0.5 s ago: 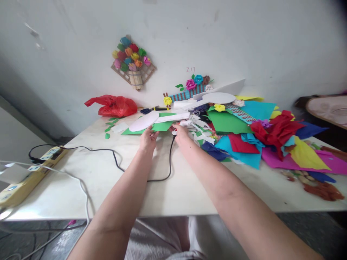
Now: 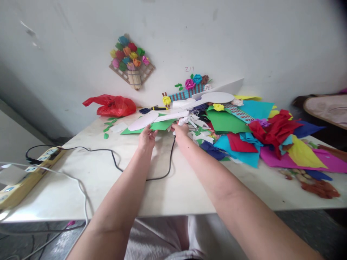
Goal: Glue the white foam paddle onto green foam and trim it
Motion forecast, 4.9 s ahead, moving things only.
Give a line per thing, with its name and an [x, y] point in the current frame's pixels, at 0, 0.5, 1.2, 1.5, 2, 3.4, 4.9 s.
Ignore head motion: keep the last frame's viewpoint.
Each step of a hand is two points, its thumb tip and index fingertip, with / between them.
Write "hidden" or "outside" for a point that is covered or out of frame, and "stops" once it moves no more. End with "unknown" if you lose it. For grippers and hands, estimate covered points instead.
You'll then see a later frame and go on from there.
white hot glue gun: [179, 123] [181, 122] [183, 121] [187, 118] [193, 113] [168, 122] [175, 118]
green foam sheet: [154, 126] [155, 126] [155, 125] [154, 124] [152, 133] [144, 132] [145, 126]
white foam paddle: [151, 119] [152, 119] [152, 119] [152, 119] [152, 126] [146, 128] [142, 124]
left hand: [151, 129]/[149, 125] [152, 129]/[150, 124] [152, 129]/[149, 124] [151, 129]/[149, 124] [147, 132]/[146, 131] [145, 138]/[143, 129] [147, 135]/[152, 125]

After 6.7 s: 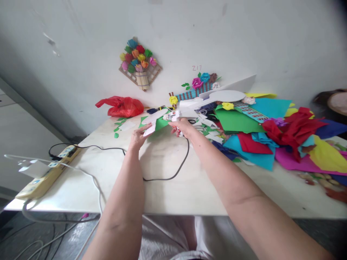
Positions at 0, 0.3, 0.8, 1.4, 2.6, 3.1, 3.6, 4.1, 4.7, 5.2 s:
white hot glue gun: [173, 117] [173, 118] [173, 121] [173, 122] [171, 121] [173, 123] [172, 123] [172, 123] [171, 125] [171, 127]
left hand: [153, 131]/[152, 125] [154, 135]/[153, 128] [158, 139]/[158, 132] stops
right hand: [169, 124]/[171, 125] [168, 126]/[170, 127] [167, 126]/[170, 129] [167, 126]/[170, 130] [165, 126]/[168, 128] [166, 128]/[170, 129] [166, 127]/[169, 129] [167, 128]/[170, 129] [168, 131]/[171, 131] [168, 134]/[171, 134]

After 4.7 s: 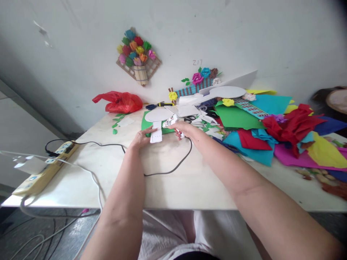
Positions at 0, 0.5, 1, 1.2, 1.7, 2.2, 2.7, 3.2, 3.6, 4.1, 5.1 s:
white hot glue gun: [171, 121] [170, 123] [172, 124] [172, 123] [174, 122] [175, 120] [178, 118] [178, 117] [179, 116] [183, 114] [162, 114]
green foam sheet: [155, 123] [155, 123] [159, 119] [160, 118] [161, 118] [160, 118] [157, 120] [157, 122] [154, 125] stops
white foam paddle: [158, 120] [157, 119] [158, 117] [158, 116] [159, 116] [159, 116] [158, 118] [159, 118] [155, 120] [153, 119] [148, 116]
left hand: [158, 140]/[157, 131] [157, 138]/[157, 129] [159, 134]/[156, 123] [158, 131]/[156, 121] [160, 131]/[157, 121] [162, 133]/[159, 122] [162, 135]/[157, 121] [160, 137]/[159, 123] [147, 125]/[144, 124] [150, 125]/[146, 124] [150, 124]/[147, 121]
right hand: [167, 128]/[171, 127] [167, 130]/[170, 130] [168, 130]/[171, 132] [165, 129]/[170, 131] [168, 128]/[172, 129] [172, 126]/[174, 127] [168, 125]/[171, 125] [169, 128]/[173, 124] [170, 128]/[174, 124] [178, 123]/[180, 122] [160, 125]/[163, 124]

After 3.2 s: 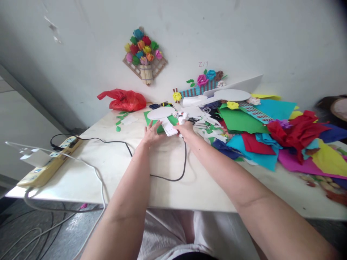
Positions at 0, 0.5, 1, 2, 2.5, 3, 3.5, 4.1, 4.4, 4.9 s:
white hot glue gun: [182, 117] [183, 116] [187, 114] [166, 114] [165, 114] [161, 125] [161, 129] [164, 124] [166, 122] [167, 119]
green foam sheet: [160, 121] [158, 125] [156, 124] [156, 125] [155, 125] [153, 125] [152, 125] [154, 125] [154, 125] hidden
white foam paddle: [163, 118] [159, 119] [157, 118] [152, 114] [151, 115] [151, 114] [152, 114] [154, 113] [154, 113] hidden
left hand: [163, 136]/[163, 122] [151, 124]/[147, 123] [154, 124]/[150, 122] [154, 123]/[151, 120] [154, 124]/[151, 121] [155, 124]/[152, 121] [154, 125]/[151, 122] [154, 124]/[141, 115] [155, 124]/[138, 112] unknown
right hand: [173, 128]/[177, 124] [174, 128]/[178, 125] [182, 123]/[184, 122] [164, 125]/[167, 123] [163, 124]/[167, 122] [166, 126]/[167, 123] [168, 128]/[168, 125] [165, 128]/[170, 125] stops

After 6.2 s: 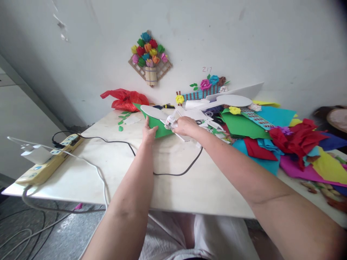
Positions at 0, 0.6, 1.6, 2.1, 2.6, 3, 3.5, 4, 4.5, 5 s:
white hot glue gun: [171, 121] [174, 119] [182, 119] [183, 120] [194, 117] [195, 117] [194, 118] [193, 119] [189, 121] [189, 120]
white foam paddle: [158, 115] [158, 116] [160, 122] stops
left hand: [158, 126]/[147, 115] [157, 127]/[146, 116] [165, 129]/[165, 125] [170, 131]/[168, 129] [142, 122]/[144, 120] [172, 133]/[169, 128] [174, 136]/[172, 132] [171, 133]/[168, 132] [166, 127]/[161, 127] [165, 127]/[158, 127]
right hand: [174, 130]/[177, 125] [175, 130]/[178, 126] [175, 124]/[176, 126] [175, 125]/[177, 127] [187, 117]/[187, 120] [188, 118]/[189, 121] [186, 119]/[187, 123] [185, 120]/[186, 124] [181, 123]/[181, 126] [181, 123]/[182, 126]

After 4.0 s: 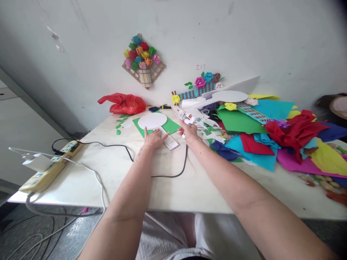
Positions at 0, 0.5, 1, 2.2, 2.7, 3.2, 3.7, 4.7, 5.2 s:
left hand: [167, 133]/[165, 133] [162, 128]/[158, 128] [161, 129]/[155, 129] [156, 128]/[156, 123] [165, 130]/[164, 126] stops

